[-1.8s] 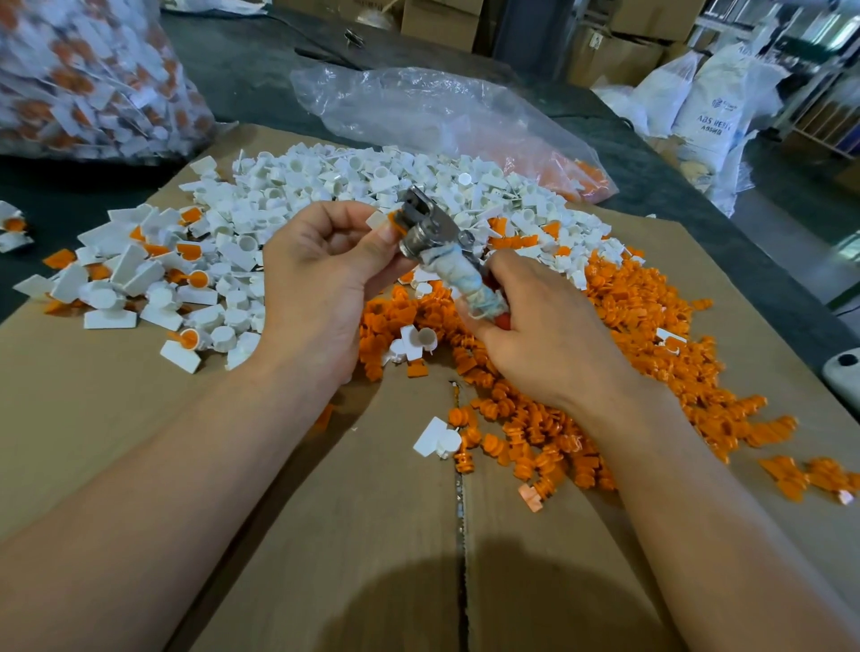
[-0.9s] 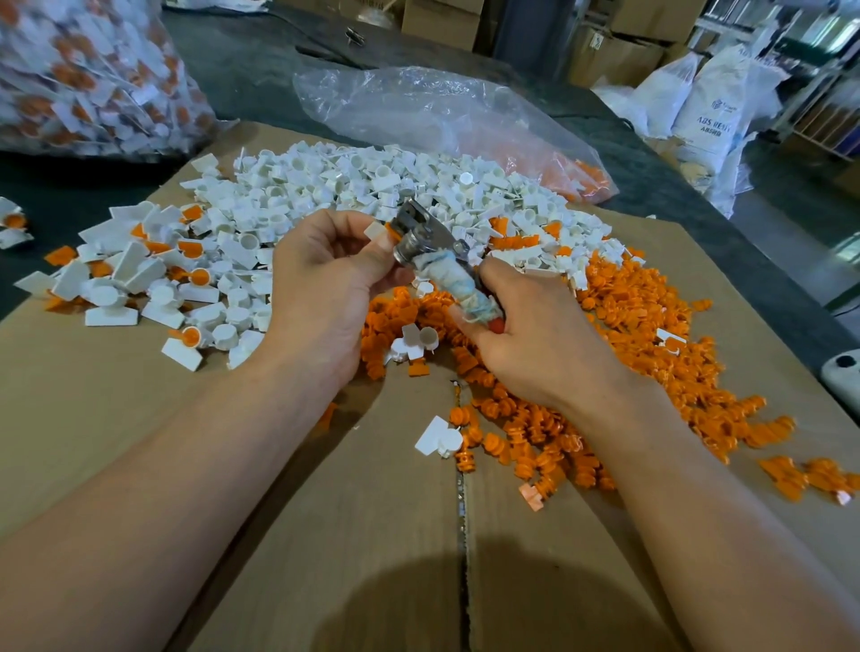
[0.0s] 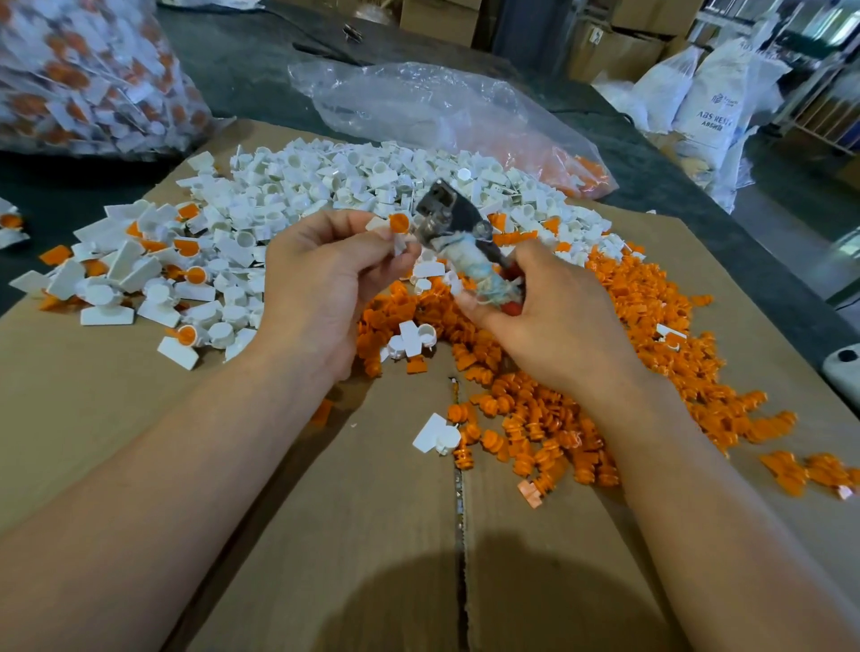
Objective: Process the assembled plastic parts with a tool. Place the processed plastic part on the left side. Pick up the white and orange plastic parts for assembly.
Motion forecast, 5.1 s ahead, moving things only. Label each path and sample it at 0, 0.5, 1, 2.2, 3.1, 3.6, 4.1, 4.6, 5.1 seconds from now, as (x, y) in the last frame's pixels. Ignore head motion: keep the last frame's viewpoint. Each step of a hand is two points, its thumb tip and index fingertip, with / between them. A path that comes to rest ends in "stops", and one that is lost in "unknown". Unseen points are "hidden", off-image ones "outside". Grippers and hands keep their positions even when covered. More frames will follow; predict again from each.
pliers with cloth-wrapped handle: (470, 258) (515, 266) (507, 283) (624, 324) stops
assembled white and orange plastic part: (391, 226) (427, 263) (436, 278) (449, 286) hidden hidden hidden hidden hidden
white plastic part: (418, 336) (418, 336) (418, 336) (418, 336) (418, 336) (418, 336) (422, 336) (416, 266) (420, 268)
left hand: (397, 234)/(389, 229) (422, 253)/(428, 249) (431, 266)/(441, 260) (447, 278)/(450, 272) unknown
right hand: (449, 291)/(497, 275) (492, 296)/(547, 268) (485, 309)/(535, 266) (449, 298)/(442, 250) (463, 271)/(470, 249) (472, 276)/(475, 267) (469, 286)/(473, 284) (438, 319)/(433, 294) (461, 285)/(464, 253)

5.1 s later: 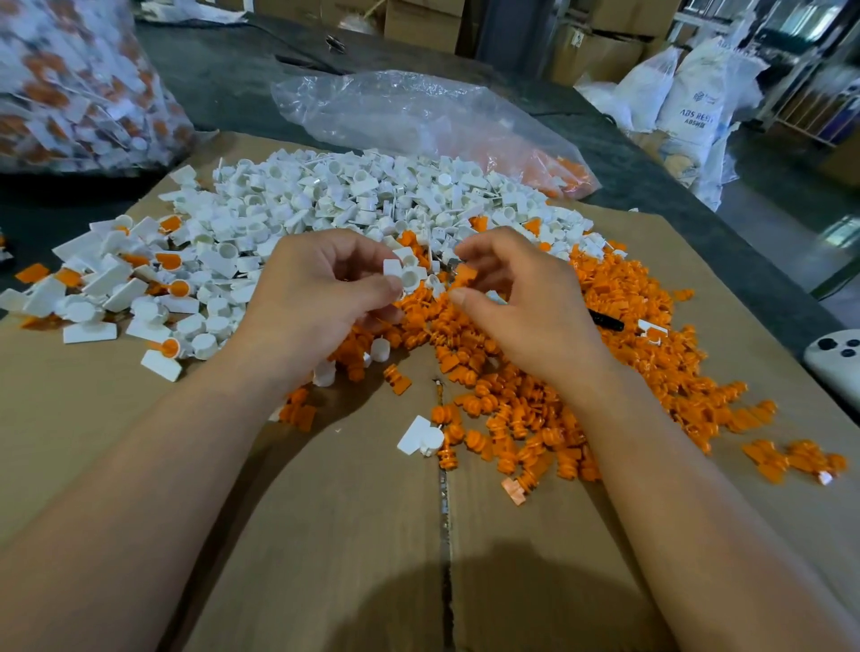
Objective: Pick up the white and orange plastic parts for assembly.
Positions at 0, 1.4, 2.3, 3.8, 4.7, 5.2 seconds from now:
white plastic part: (399, 273) (414, 279) (419, 283) (406, 285) (409, 280) (413, 278)
orange plastic part: (464, 274) (432, 290) (436, 289) (429, 284) (440, 282) (440, 286)
left hand: (399, 281)/(404, 270) (422, 294)/(425, 282) (426, 299)/(432, 287) (425, 305)/(432, 282) (417, 293)/(413, 279) (424, 292)/(434, 272)
right hand: (442, 288)/(444, 257) (420, 303)/(420, 249) (422, 302)/(425, 244) (418, 287)/(427, 281) (433, 288)/(436, 268) (434, 291)/(431, 277)

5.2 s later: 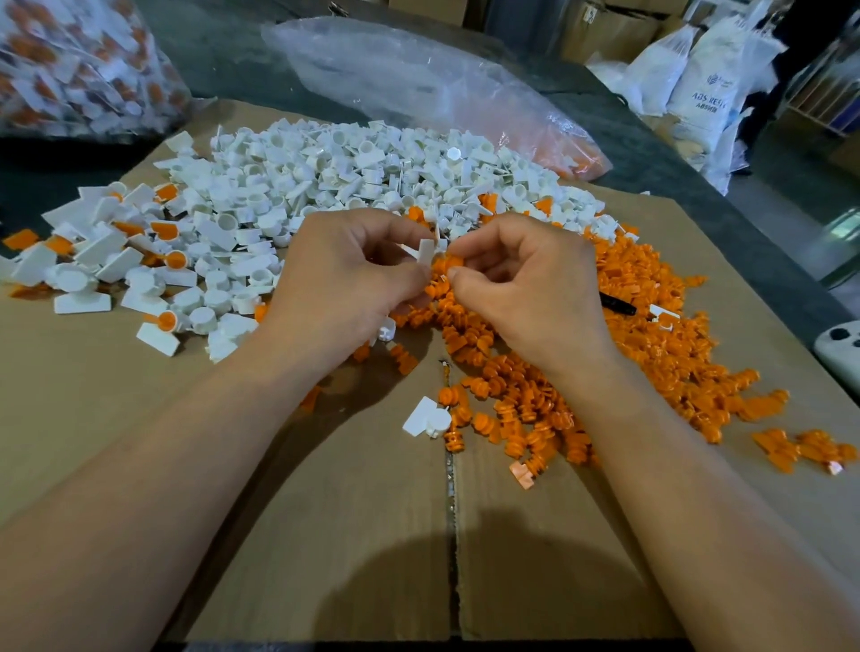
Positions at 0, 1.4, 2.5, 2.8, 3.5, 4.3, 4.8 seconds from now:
left hand: (433, 269)/(444, 247) (422, 259)/(449, 225) (431, 266)/(431, 256) (433, 270)/(432, 257) (437, 271)/(435, 259) (441, 274)/(435, 260) (436, 273)/(426, 267)
right hand: (443, 267)/(442, 252) (425, 272)/(430, 235) (429, 275)/(436, 199) (427, 274)/(437, 202) (429, 284)/(430, 224) (430, 285)/(429, 232) (436, 282)/(423, 220)

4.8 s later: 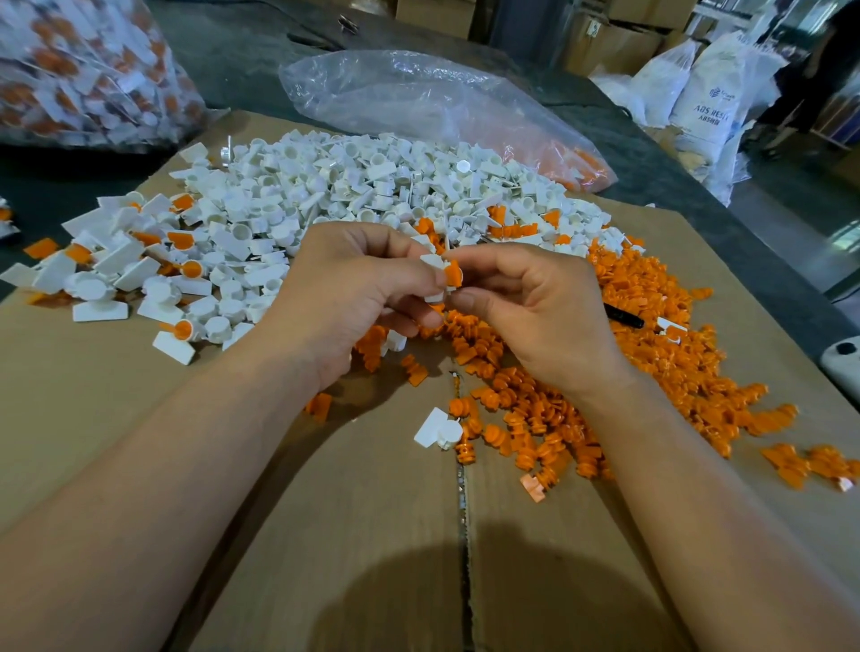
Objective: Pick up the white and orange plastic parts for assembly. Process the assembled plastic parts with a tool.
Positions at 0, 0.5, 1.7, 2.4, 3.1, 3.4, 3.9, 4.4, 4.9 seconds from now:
pliers with cloth-wrapped handle: (622, 316) (622, 316) (622, 316) (525, 298) (532, 216) (493, 235) (478, 252) (464, 256) (458, 257)
white plastic part: (434, 265) (433, 268) (433, 268) (430, 258) (397, 219) (385, 209) (386, 208) (378, 215) (374, 217)
orange plastic part: (453, 274) (456, 280) (455, 283) (446, 262) (415, 219) (407, 205) (410, 205) (399, 215) (393, 219)
left hand: (449, 286)/(439, 280) (445, 294)/(443, 285) (447, 290)/(447, 284) (441, 267)/(433, 265) (412, 227)/(402, 226) (404, 211)/(395, 212) (409, 210)/(397, 211) (396, 223)/(392, 222) (393, 226)/(385, 225)
right hand: (448, 294)/(437, 234) (440, 295)/(445, 223) (434, 305)/(442, 232) (519, 334)/(550, 295) (533, 248)/(542, 233) (489, 265)/(496, 227) (470, 280)/(485, 274) (459, 294)/(479, 289) (462, 298)/(482, 292)

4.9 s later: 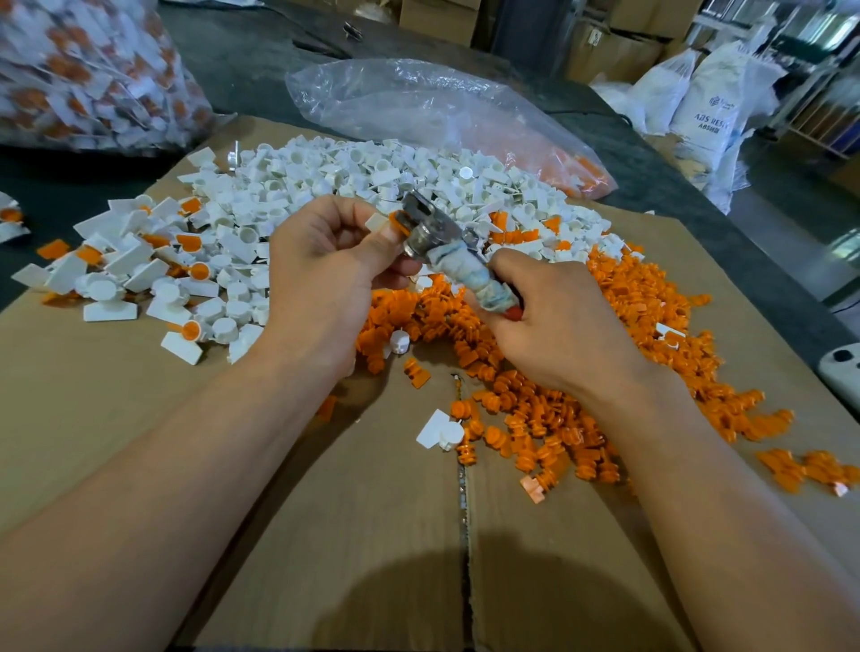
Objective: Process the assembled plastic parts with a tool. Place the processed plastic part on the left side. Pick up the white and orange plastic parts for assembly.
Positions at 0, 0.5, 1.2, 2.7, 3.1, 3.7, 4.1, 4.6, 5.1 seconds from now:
pliers with cloth-wrapped handle: (461, 262) (509, 269) (503, 292) (503, 294) (503, 294) (617, 301) stops
white plastic part: (379, 222) (433, 257) (450, 286) hidden hidden hidden hidden hidden hidden
orange plastic part: (398, 224) (449, 260) (465, 292) hidden hidden hidden hidden hidden hidden
white plastic part: hidden hidden hidden (430, 269) (430, 269) (430, 269) (431, 274) (433, 280) (435, 286)
left hand: (397, 231)/(390, 230) (430, 253)/(440, 244) (449, 278)/(462, 268) unknown
right hand: (464, 302)/(484, 297) (493, 299)/(543, 276) (479, 320)/(519, 279) (480, 317)/(516, 272) (480, 316)/(517, 269) (478, 313)/(516, 271) (479, 315)/(517, 268) (476, 287)/(503, 240) (434, 320)/(419, 301)

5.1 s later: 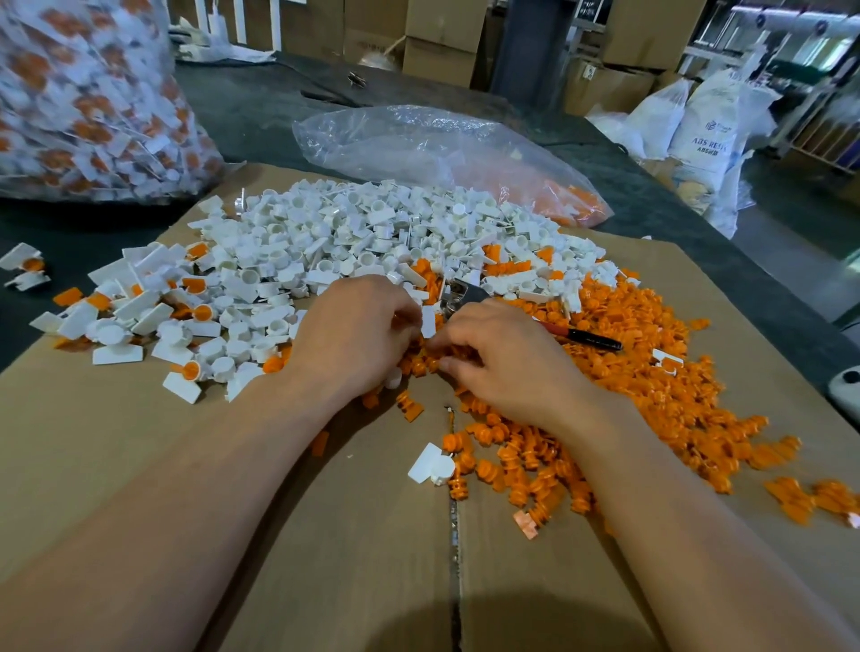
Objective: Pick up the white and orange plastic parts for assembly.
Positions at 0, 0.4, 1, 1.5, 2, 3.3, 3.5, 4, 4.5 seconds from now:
white plastic part: (429, 320) (429, 315) (424, 298) (419, 293) (442, 294) (442, 296) (434, 286) stops
orange plastic part: hidden hidden hidden (460, 310) (448, 312) (445, 315) (441, 307) (451, 294) (450, 298)
left hand: (415, 310)/(419, 313) (419, 302)/(431, 259) (407, 290)/(436, 246) (423, 296)/(421, 296) (430, 305)/(429, 311) (441, 311)/(454, 293) (439, 300)/(450, 291) (444, 299)/(440, 295) (444, 306)/(441, 295)
right hand: (429, 353)/(415, 334) (437, 341)/(431, 340) (473, 304)/(440, 282) (466, 303)/(452, 281) (452, 307)/(442, 292) (448, 308)/(448, 298) (445, 307)/(445, 273) (453, 298)/(454, 260) (448, 307)/(447, 263)

